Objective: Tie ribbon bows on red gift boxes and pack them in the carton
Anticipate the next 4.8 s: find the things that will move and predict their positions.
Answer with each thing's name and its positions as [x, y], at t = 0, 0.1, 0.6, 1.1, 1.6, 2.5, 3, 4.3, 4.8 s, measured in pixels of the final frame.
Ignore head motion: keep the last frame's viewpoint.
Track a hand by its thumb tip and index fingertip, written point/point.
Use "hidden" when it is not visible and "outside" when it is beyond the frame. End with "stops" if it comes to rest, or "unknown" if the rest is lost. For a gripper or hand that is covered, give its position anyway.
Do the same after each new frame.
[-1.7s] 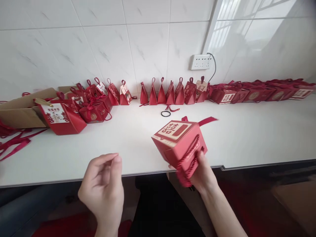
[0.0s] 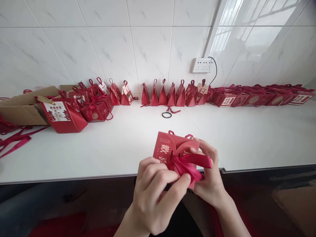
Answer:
red gift box with cream label and ribbon bow: [176, 158] [178, 158] [179, 161] [172, 163] [173, 162] [182, 161] [186, 163] [204, 153] [261, 154]
left hand: [177, 176]/[189, 177] [178, 177]/[191, 178] [166, 174]/[176, 165] [158, 153]/[160, 153] [157, 165]/[163, 151] [188, 182]/[202, 183] [187, 187]/[209, 191] [145, 150]/[148, 153] [207, 162]/[202, 164]
right hand: [181, 168]/[191, 147] [182, 169]/[193, 148] [180, 173]/[193, 149] [175, 176]/[183, 155] [178, 172]/[183, 157] [183, 177]/[203, 152] [188, 177]/[213, 155] [221, 166]/[216, 140] outside/[265, 150]

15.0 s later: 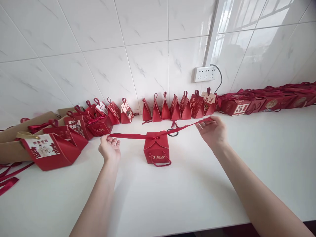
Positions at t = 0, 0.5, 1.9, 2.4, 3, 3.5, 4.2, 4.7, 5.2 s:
red gift box with round gold emblem and ribbon: [157, 148] [159, 149] [158, 150] [157, 152] [154, 156] [156, 153] [157, 154] stops
left hand: [108, 135]/[108, 140] [108, 132]/[106, 139] [145, 141]/[137, 147] [121, 123]/[118, 133] [150, 108]/[154, 96] [121, 120]/[116, 128] [149, 142]/[144, 150] [146, 141]/[141, 151] [145, 146]/[137, 150]
right hand: [208, 117]/[212, 121] [220, 114]/[222, 118] [178, 142]/[190, 145] [184, 124]/[180, 121] [153, 97]/[154, 101] [200, 114]/[191, 140] [167, 139]/[167, 148] [169, 143]/[177, 149] [171, 145]/[178, 149]

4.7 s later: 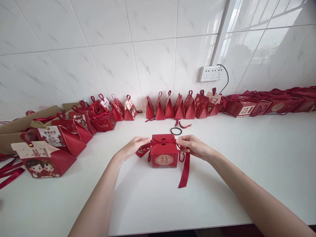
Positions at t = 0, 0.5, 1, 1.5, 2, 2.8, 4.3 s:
red gift box with round gold emblem and ribbon: [164, 151] [164, 152] [175, 160] [180, 162] [182, 161] [185, 161] [186, 161]
left hand: [151, 138]/[146, 147] [150, 143]/[142, 147] [161, 150]/[155, 154] [164, 153]/[157, 155] [160, 143]/[161, 146] [168, 135]/[168, 136] [172, 142]/[174, 152]
right hand: [175, 141]/[182, 147] [176, 143]/[183, 147] [191, 147]/[192, 150] [173, 144]/[169, 148] [173, 145]/[171, 141] [174, 144]/[173, 146] [181, 146]/[180, 149]

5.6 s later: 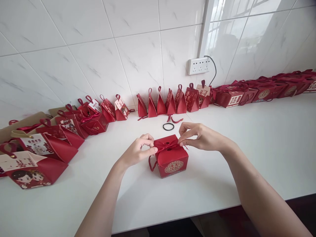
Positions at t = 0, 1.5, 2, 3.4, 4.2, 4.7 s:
left hand: [157, 148]/[152, 156] [163, 151]/[154, 159] [164, 158]/[153, 162] [167, 148]/[166, 139] [157, 148]/[150, 163] [165, 174]/[159, 192]
right hand: [180, 141]/[179, 146] [178, 145]/[188, 150] [183, 150]/[194, 152] [183, 131]/[182, 138] [168, 165]/[162, 139] [171, 167]/[162, 140]

